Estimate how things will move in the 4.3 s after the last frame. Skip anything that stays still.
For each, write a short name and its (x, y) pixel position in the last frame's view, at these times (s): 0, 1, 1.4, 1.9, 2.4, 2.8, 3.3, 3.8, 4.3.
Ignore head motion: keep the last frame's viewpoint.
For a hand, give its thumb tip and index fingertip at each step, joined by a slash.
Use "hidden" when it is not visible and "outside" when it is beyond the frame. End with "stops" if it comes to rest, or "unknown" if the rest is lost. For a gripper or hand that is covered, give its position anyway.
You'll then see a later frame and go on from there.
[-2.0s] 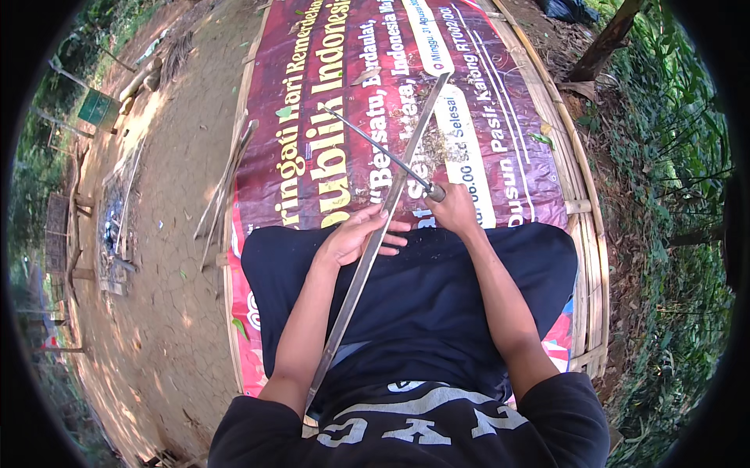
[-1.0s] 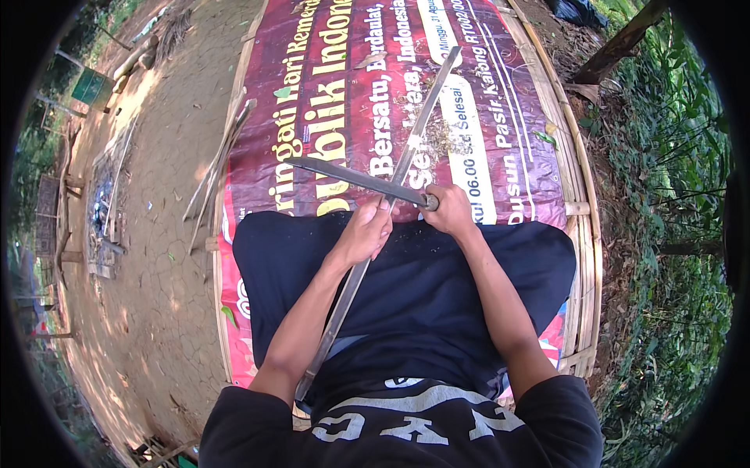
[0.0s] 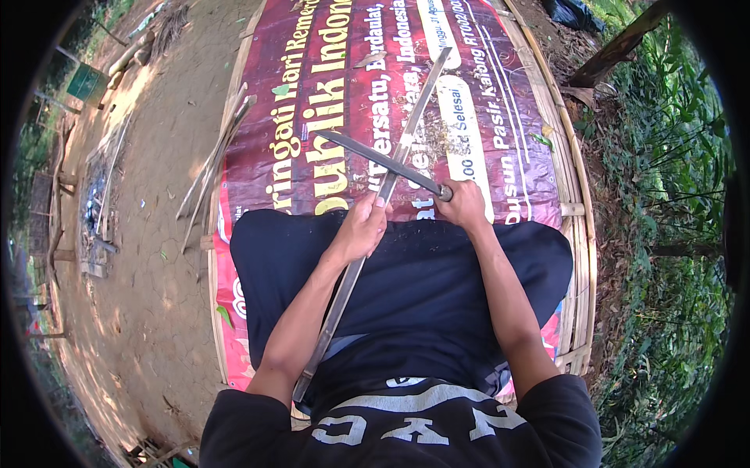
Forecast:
long bamboo strip: (377, 211) (385, 207) (380, 225) (375, 221) (376, 228) (384, 215) (391, 216) (391, 213) (385, 216)
machete with wooden handle: (393, 165) (395, 156) (418, 152) (470, 126) (397, 161) (365, 189) (364, 180) (395, 155) (412, 160)
left hand: (382, 198)/(389, 215) (394, 194)/(399, 210) (395, 199)/(398, 214) (388, 206)/(392, 222) (397, 204)/(400, 211) (396, 209)/(396, 222) (403, 212)/(404, 221) (401, 212)/(401, 221) (398, 217)/(397, 222)
right hand: (437, 193)/(442, 193) (441, 193)/(446, 190) (456, 184)/(463, 186) (483, 170)/(486, 173) (438, 196)/(446, 198) (426, 205)/(432, 203) (419, 201)/(426, 199) (434, 197)/(441, 195) (442, 196)/(447, 197)

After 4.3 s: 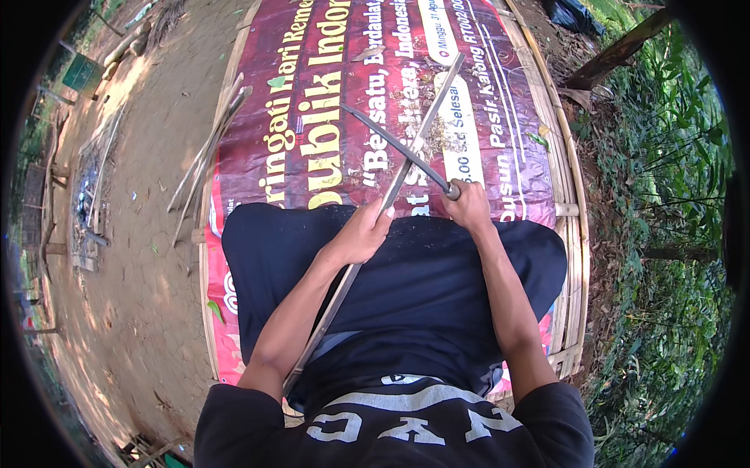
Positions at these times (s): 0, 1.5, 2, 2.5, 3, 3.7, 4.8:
machete with wooden handle: (410, 156) (371, 175) (359, 191) (381, 174) (398, 162) (403, 153) (452, 128)
left hand: (395, 213)/(394, 218) (400, 204)/(398, 213) (401, 212)/(397, 220) (399, 216)/(396, 222) (397, 214)/(393, 219) (401, 212)/(394, 220) (397, 208)/(404, 203)
right hand: (439, 193)/(444, 194) (427, 204)/(432, 201) (423, 201)/(428, 199) (433, 194)/(438, 194) (433, 191)/(440, 191) (440, 185)/(448, 189) (453, 178)/(458, 186)

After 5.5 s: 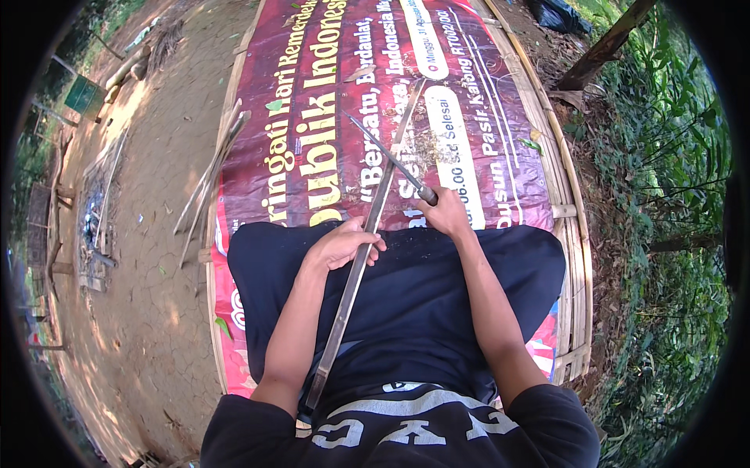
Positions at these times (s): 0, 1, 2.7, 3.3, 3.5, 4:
long bamboo strip: (368, 238) (368, 233) (377, 220) stops
machete with wooden handle: (398, 165) (423, 173) (432, 159) stops
left hand: (380, 234)/(382, 228) (381, 216)/(382, 223) (426, 222)/(430, 210) (431, 233)/(441, 220) stops
right hand: (422, 203)/(431, 202) (418, 203)/(438, 207) (472, 171)/(416, 150) (465, 172)/(405, 152) unknown

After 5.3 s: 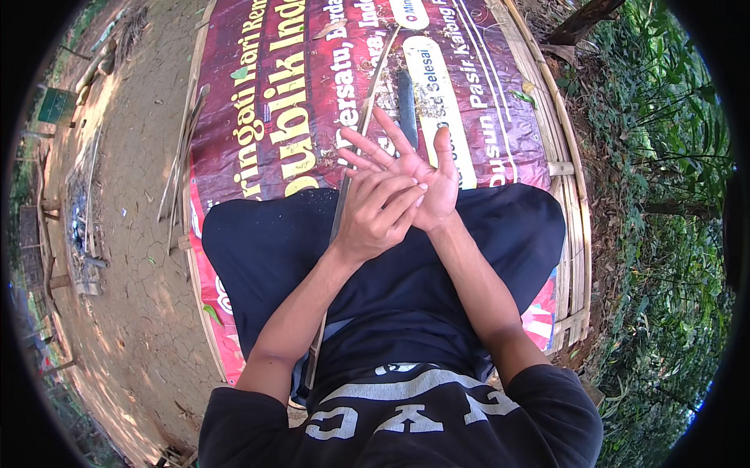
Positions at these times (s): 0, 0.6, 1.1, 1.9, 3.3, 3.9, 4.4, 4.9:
long bamboo strip: (343, 194) (343, 194) (343, 194) (343, 194) (343, 194) (320, 202) (321, 207) (318, 211)
machete with wooden handle: (408, 122) (408, 122) (408, 122) (408, 122) (408, 122) (408, 122) (393, 139) (397, 135)
left hand: (413, 198)/(423, 187) (414, 198)/(425, 183) (413, 191)/(414, 174) (413, 193)/(411, 184) (329, 154)/(332, 148) (341, 161)/(338, 163) (353, 193)/(347, 200) (354, 182)/(362, 170)

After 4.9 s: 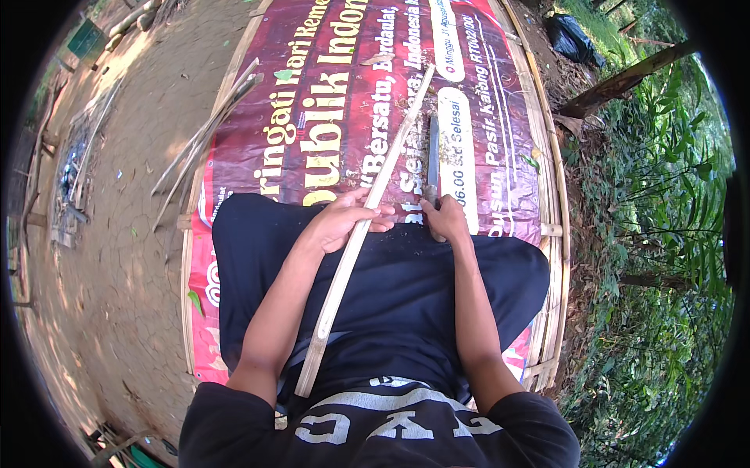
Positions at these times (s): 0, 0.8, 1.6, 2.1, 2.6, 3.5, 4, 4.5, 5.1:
long bamboo strip: (366, 220) (375, 219) (386, 210) (392, 211) (378, 212) stops
machete with wooden handle: (432, 173) (414, 163) (366, 195) (374, 181) (397, 173) (397, 166) (402, 164) (360, 203) (383, 184)
left hand: (379, 206)/(385, 197) (388, 198)/(388, 206) (384, 205)/(391, 217) (382, 196)/(388, 210) (379, 195)/(387, 213) (383, 211)/(385, 224) (384, 208)/(385, 228) (388, 218)/(386, 218) (387, 216)/(385, 219)
right hand: (423, 200)/(441, 204) (440, 205)/(446, 202) (409, 222)/(420, 221) (415, 207)/(423, 210) (425, 200)/(433, 201) (427, 196)/(435, 199) (431, 193)/(439, 196) (410, 220)/(419, 219) (419, 207)/(428, 207)

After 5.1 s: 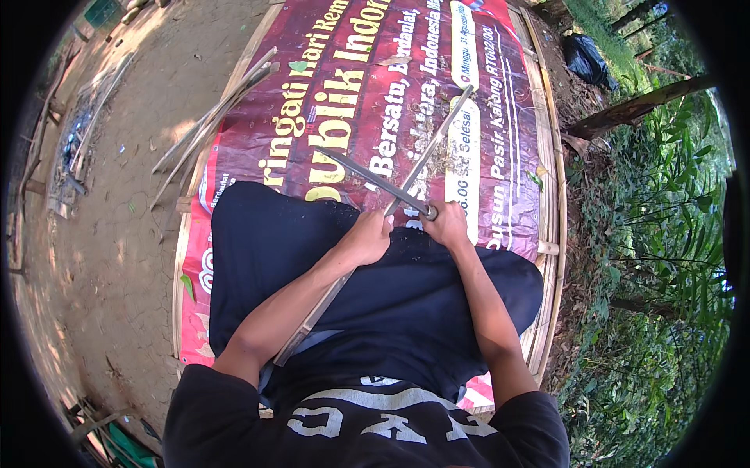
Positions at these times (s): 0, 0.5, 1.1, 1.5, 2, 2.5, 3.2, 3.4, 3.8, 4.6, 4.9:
machete with wooden handle: (384, 186) (381, 180) (375, 194) (383, 185) (391, 180) (427, 158) (397, 179) (386, 183) (391, 187) (406, 174) (389, 182)
right hand: (418, 212)/(427, 213) (418, 210)/(427, 211) (423, 214)/(430, 213) (426, 208)/(435, 211) (424, 209)/(431, 210) (444, 199)/(450, 200) (425, 214)/(434, 214) (421, 218)/(430, 215) (420, 219)/(435, 216) (421, 209)/(438, 205) (419, 210)/(436, 207)

